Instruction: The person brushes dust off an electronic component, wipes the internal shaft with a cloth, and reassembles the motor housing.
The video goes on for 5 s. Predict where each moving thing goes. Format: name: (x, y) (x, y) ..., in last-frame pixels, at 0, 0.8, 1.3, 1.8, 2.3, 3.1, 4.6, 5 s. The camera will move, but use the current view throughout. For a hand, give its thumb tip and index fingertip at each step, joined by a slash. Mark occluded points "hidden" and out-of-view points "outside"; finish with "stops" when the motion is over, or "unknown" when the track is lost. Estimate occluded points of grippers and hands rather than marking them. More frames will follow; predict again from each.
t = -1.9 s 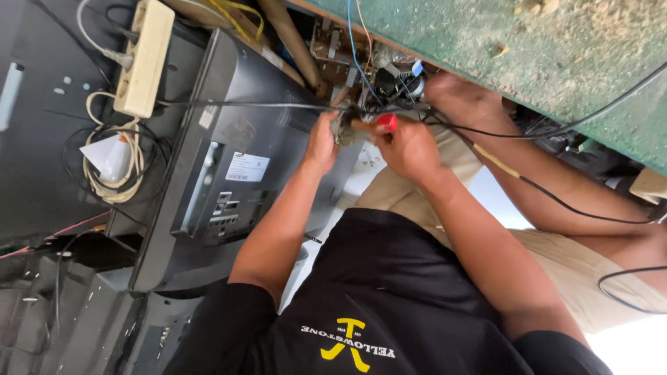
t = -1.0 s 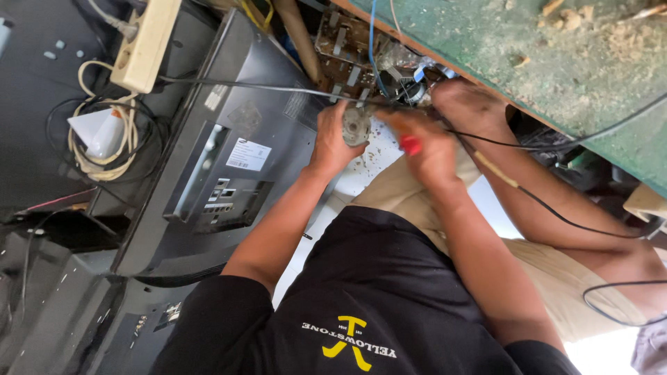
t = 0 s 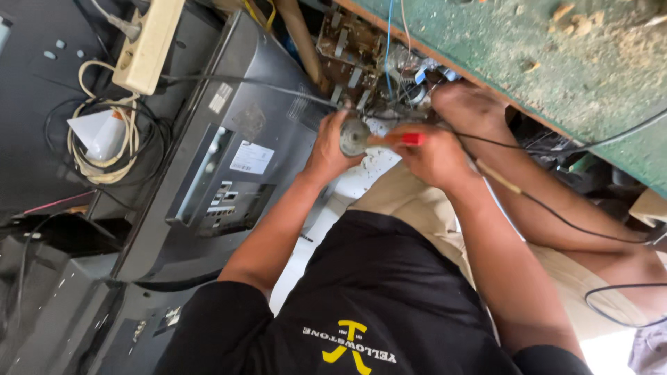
round metal motor end cover: (354, 136) (355, 137) (356, 132) (346, 129) (352, 134) (351, 131) (352, 119) (347, 125)
paintbrush with red-tipped wooden handle: (388, 140) (384, 135) (406, 131) (397, 135) (371, 138) (379, 117) (409, 127) (469, 130)
left hand: (370, 148)/(345, 102) (366, 148)/(350, 99) (367, 152)/(347, 98) (333, 115)/(350, 117) (337, 106)/(360, 121) (337, 106)/(357, 106) (330, 97)/(355, 93) (320, 101)/(344, 90)
right hand: (390, 147)/(388, 134) (381, 138)/(377, 126) (402, 139)/(395, 123) (396, 148)/(394, 133) (379, 139)/(365, 128) (366, 132)/(372, 117) (405, 140)/(408, 123) (448, 136)/(454, 120)

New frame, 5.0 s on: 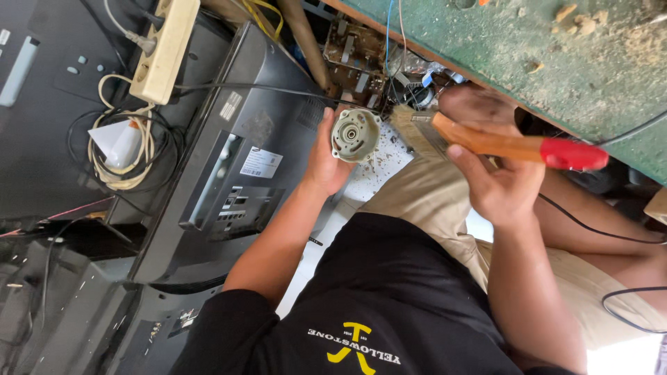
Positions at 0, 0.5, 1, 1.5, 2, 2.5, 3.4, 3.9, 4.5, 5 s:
round metal motor end cover: (354, 134) (343, 138) (415, 131) (433, 135) (437, 141) (452, 147) (452, 164) (460, 174) (461, 168) (468, 167)
paintbrush with red-tipped wooden handle: (474, 139) (655, 139) hidden hidden hidden hidden hidden hidden hidden hidden
left hand: (328, 112)/(351, 101) (315, 118)/(347, 114) (370, 110)/(410, 101) (390, 131)/(416, 114) (414, 141)/(435, 114) (402, 155)/(433, 110) (397, 175)/(433, 129) (433, 206)/(442, 147) (451, 210)/(445, 158) (446, 199)/(454, 146)
right hand: (453, 145)/(459, 130) (586, 171)/(610, 147) (364, 55)/(374, 29) (428, 148)/(443, 132) (439, 144)/(447, 141) (456, 152)/(470, 152) (481, 179)/(497, 186) (478, 176)/(490, 179) (465, 169)/(474, 175) (468, 169)/(479, 165)

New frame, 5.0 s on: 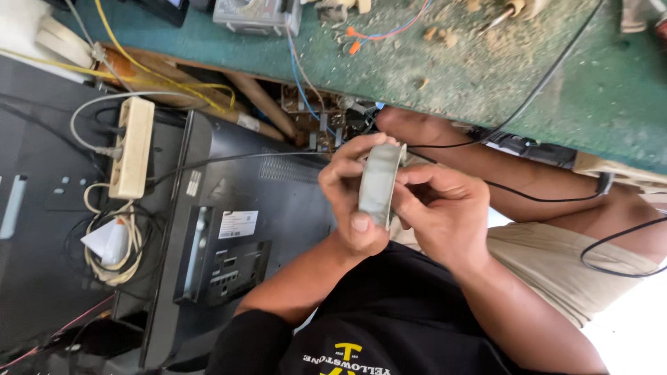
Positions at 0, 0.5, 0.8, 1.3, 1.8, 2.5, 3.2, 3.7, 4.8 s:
round metal motor end cover: (380, 185) (381, 183) (372, 163) (506, 135) outside outside outside outside hidden
paintbrush with red-tipped wooden handle: hidden hidden hidden outside outside outside outside outside (326, 177)
crumpled white cloth: hidden hidden hidden outside outside outside (401, 130) (314, 176) (308, 174)
motor rotor with steel shaft: (524, 6) (524, 6) (524, 6) (524, 6) (524, 6) outside (448, 46) (332, 148) (321, 165)
left hand: (358, 220)/(360, 173) (350, 210)/(363, 165) (343, 164)/(357, 134) (351, 99)/(370, 76) outside outside (437, 66)/(468, 4) (340, 165)/(336, 134) (336, 176)/(317, 152)
right hand: (388, 186)/(395, 180) (388, 185)/(393, 182) (432, 168)/(440, 162) (543, 114)/(551, 111) outside (529, 10)/outside (431, 97)/(459, 44) outside (346, 195)/(343, 184)

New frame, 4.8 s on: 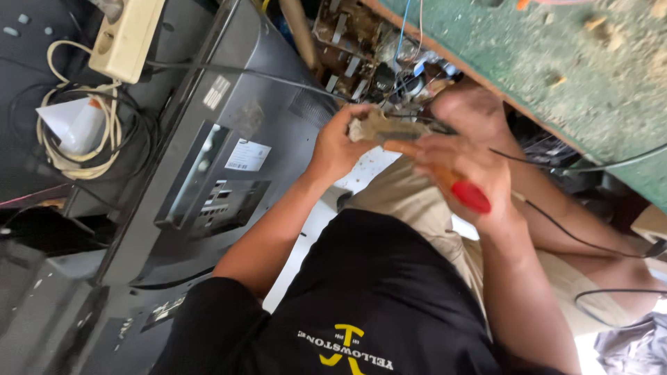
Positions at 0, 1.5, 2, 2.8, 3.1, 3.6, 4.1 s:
paintbrush with red-tipped wooden handle: (417, 152) (426, 131) (415, 176) (424, 160) (433, 165) (463, 150) (443, 169)
crumpled white cloth: (357, 130) (346, 175) (350, 175) (356, 164) (350, 159) (356, 160) (361, 151)
motor rotor with steel shaft: (369, 123) (367, 145) (364, 136) (363, 129) (360, 129) (362, 126) (363, 112)
left hand: (381, 142)/(370, 107) (353, 142)/(378, 143) (357, 126)/(366, 123) (364, 117)/(374, 124) (355, 120)/(366, 124) (356, 122)/(363, 128) (355, 108)/(369, 113)
right hand: (413, 176)/(419, 163) (437, 147)/(434, 130) (413, 190)/(412, 183) (418, 167)/(419, 159) (422, 173)/(428, 161) (451, 154)/(460, 144) (429, 167)/(434, 159)

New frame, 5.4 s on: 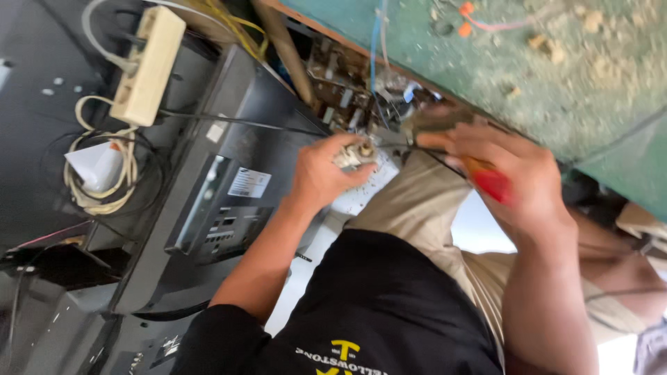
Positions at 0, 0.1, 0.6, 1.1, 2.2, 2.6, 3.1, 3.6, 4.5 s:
paintbrush with red-tipped wooden handle: (450, 148) (437, 171) (497, 145) outside outside stops
crumpled white cloth: (347, 157) (348, 155) (364, 149) (360, 127) outside outside outside outside outside
motor rotor with steel shaft: (363, 152) (358, 147) (382, 139) (391, 120) outside outside outside outside outside
left hand: (371, 164)/(360, 138) (371, 166)/(362, 136) (391, 153)/(379, 124) (400, 135)/(389, 104) outside outside outside outside outside
right hand: (447, 167)/(445, 152) (450, 190)/(442, 176) (488, 183)/(495, 170) outside outside outside outside outside outside

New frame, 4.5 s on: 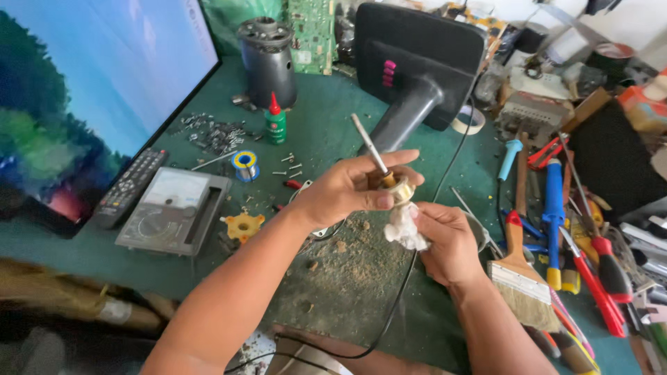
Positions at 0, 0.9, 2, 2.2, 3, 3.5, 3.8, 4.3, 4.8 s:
crumpled white cloth: (404, 226) (420, 200) (411, 218) (408, 217) (413, 211) (404, 210) (414, 215) (407, 216) (463, 193)
motor rotor with steel shaft: (397, 191) (386, 172) (404, 186) (397, 185) (403, 182) (390, 181) (402, 192) (397, 186) (390, 180)
left hand: (397, 207)/(411, 155) (391, 189)/(386, 138) (404, 210)/(402, 144) (402, 206)/(391, 140) (409, 212)/(401, 147) (395, 202)/(399, 143) (396, 208)/(401, 150) (404, 211)/(405, 156) (399, 209)/(393, 144)
right hand: (407, 213)/(396, 220) (440, 190)/(431, 192) (415, 204)/(418, 201) (412, 201)/(415, 194) (416, 197)/(421, 191) (411, 194)/(415, 191) (413, 198)/(419, 192) (411, 204)/(416, 199) (475, 179)/(475, 180)

